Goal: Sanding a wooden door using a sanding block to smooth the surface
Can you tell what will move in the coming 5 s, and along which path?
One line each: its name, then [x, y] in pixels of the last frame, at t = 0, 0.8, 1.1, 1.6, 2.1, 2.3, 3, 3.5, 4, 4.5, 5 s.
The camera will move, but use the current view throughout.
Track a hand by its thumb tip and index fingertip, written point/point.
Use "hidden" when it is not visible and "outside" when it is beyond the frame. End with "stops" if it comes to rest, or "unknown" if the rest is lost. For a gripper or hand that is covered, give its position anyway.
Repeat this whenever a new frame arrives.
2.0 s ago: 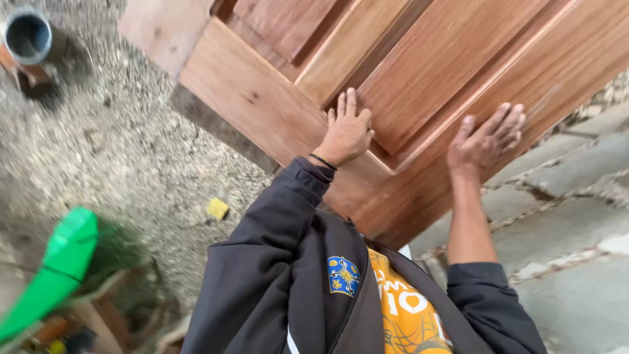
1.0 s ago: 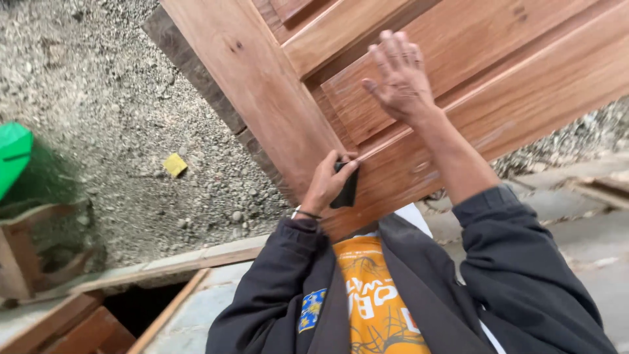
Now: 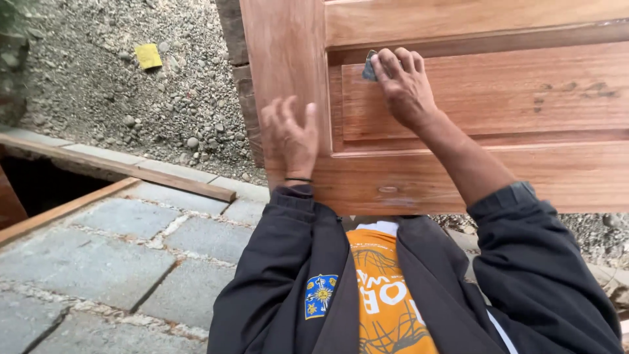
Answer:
dark gray folded sandpaper block: [371, 67] [535, 54] [361, 71] [334, 71] [348, 70] [331, 69] [336, 135] [342, 103] [336, 80] [345, 113] [337, 104]
left hand: [313, 106]/[296, 100] [301, 107]/[275, 105] [294, 108]/[268, 106] [291, 110]/[265, 107] [290, 110]/[262, 109] [291, 110]/[263, 108] [281, 96]/[259, 94] [279, 96]/[256, 93] stops
right hand: [383, 75]/[375, 56] [551, 63]/[539, 40] [374, 76]/[359, 59] [349, 80]/[329, 65] [364, 72]/[343, 57] [349, 74]/[327, 58] [347, 140]/[337, 135] [342, 81]/[355, 82] [339, 53]/[344, 55] [335, 90]/[346, 91] [342, 77]/[348, 75]

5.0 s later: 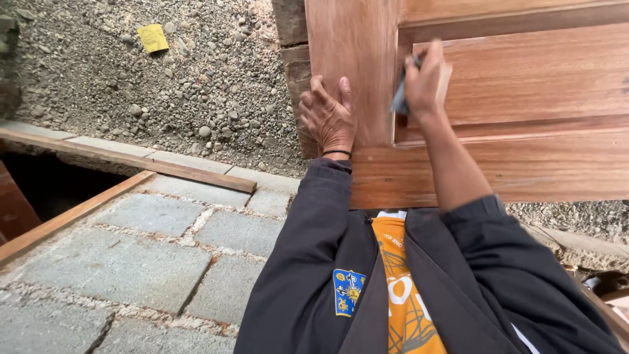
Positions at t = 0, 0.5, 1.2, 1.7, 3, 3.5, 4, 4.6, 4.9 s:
dark gray folded sandpaper block: [403, 90] [416, 64] [406, 38] [427, 66] [398, 90] [399, 74] [401, 47] [395, 98] [399, 47]
right hand: [410, 60]/[420, 57] [407, 36]/[422, 35] [421, 42]/[416, 40] [413, 34]/[432, 35] [396, 113]/[403, 89] [399, 93]/[407, 65] [398, 70]/[409, 41] [396, 121]/[401, 92] [398, 69]/[405, 44]

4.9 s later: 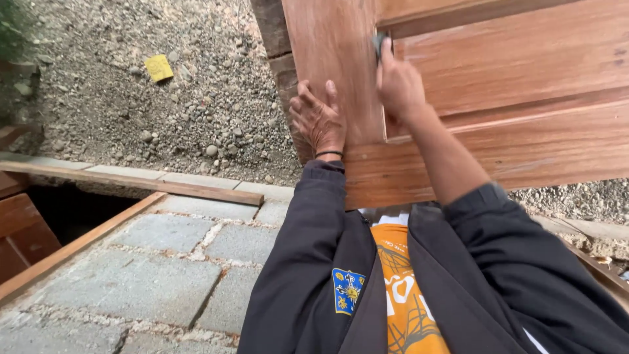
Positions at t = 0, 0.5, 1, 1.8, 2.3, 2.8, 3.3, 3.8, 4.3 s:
dark gray folded sandpaper block: [380, 44] [379, 63] [394, 119] [382, 114] [383, 119] [413, 140] [438, 142] [456, 135] [443, 135]
left hand: [331, 85]/[305, 84] [330, 86]/[305, 85] [329, 86]/[304, 85] [329, 86]/[304, 86] [329, 87]/[306, 87] [329, 109]/[308, 107] [348, 155]/[324, 157] stops
right hand: [382, 66]/[386, 40] [383, 85]/[387, 58] [408, 137]/[399, 122] [390, 132]/[387, 106] [394, 135]/[385, 112] [424, 146]/[406, 135] [447, 139]/[428, 141] [467, 138]/[449, 132] [454, 138]/[434, 133]

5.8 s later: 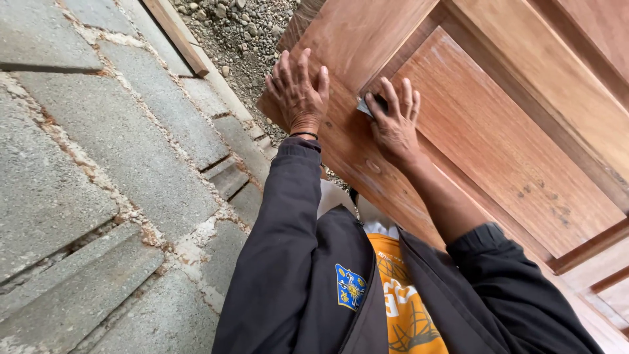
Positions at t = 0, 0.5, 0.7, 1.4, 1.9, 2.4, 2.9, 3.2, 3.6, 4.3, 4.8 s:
dark gray folded sandpaper block: [369, 105] [388, 104] [380, 104] [379, 91] [382, 95] [392, 112] [421, 139] [386, 108] [439, 155] [445, 164] [386, 124]
right hand: [375, 124]/[366, 97] [392, 93]/[397, 102] [382, 94]/[389, 97] [370, 85]/[381, 91] [371, 89]/[384, 95] [373, 105]/[380, 97] [408, 130]/[423, 141] [384, 105]/[394, 114] [438, 157]/[444, 159] [447, 170]/[453, 167] [393, 131]/[394, 121]

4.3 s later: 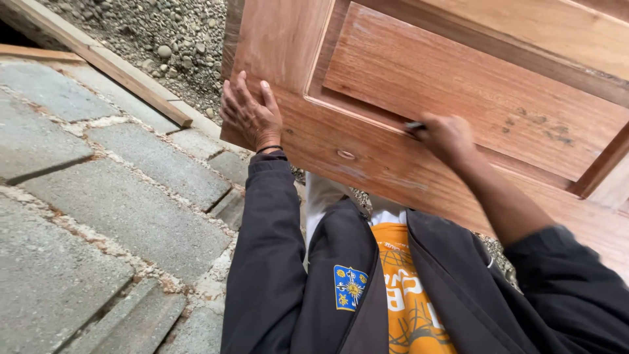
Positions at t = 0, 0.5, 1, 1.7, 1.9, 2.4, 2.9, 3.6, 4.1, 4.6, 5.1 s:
dark gray folded sandpaper block: [414, 128] [334, 114] [315, 109] [338, 117] [353, 121] [437, 152] [368, 123] [455, 154] [534, 181] [386, 129] [493, 172]
left hand: [265, 83]/[242, 72] [264, 86]/[242, 75] [262, 91]/[240, 78] [264, 98]/[242, 88] [302, 117]/[280, 107] [336, 127]/[309, 116] [336, 123]/[312, 113] [333, 123]/[316, 112] [334, 122]/[317, 111] [331, 122]/[312, 112] [329, 122]/[310, 111]
right hand: [418, 134]/[423, 129] [345, 117]/[340, 108] [326, 116]/[319, 99] [351, 129]/[344, 113] [368, 131]/[357, 113] [456, 163]/[436, 144] [381, 127]/[368, 115] [464, 157]/[455, 144] [552, 190]/[538, 173] [399, 137]/[386, 123] [515, 176]/[490, 162]

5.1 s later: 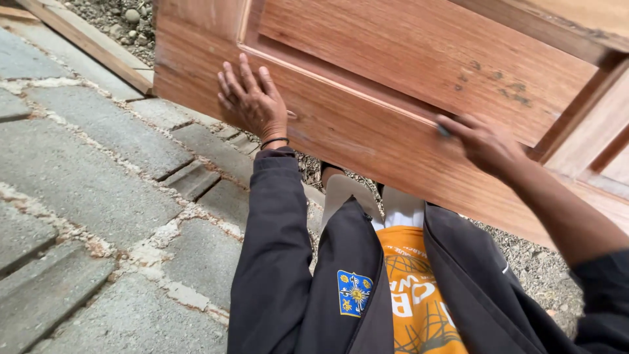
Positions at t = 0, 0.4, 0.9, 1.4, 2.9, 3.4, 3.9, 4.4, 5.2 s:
dark gray folded sandpaper block: [443, 130] [401, 106] [303, 70] [413, 114] [523, 153] [507, 148] [464, 165] [513, 131] [535, 145]
left hand: [263, 68]/[241, 54] [260, 69]/[240, 56] [256, 73]/[238, 54] [258, 73]/[242, 54] [261, 71]/[250, 52] [264, 73]/[252, 54] [471, 141]/[474, 131] [503, 138]/[510, 126] [527, 153]/[538, 143]
right hand: [465, 134]/[439, 118] [420, 115]/[399, 105] [320, 78]/[302, 68] [433, 120]/[409, 109] [535, 162]/[531, 158] [512, 164]/[510, 158] [478, 152]/[483, 148] [537, 186]/[574, 198] [542, 185]/[576, 196]

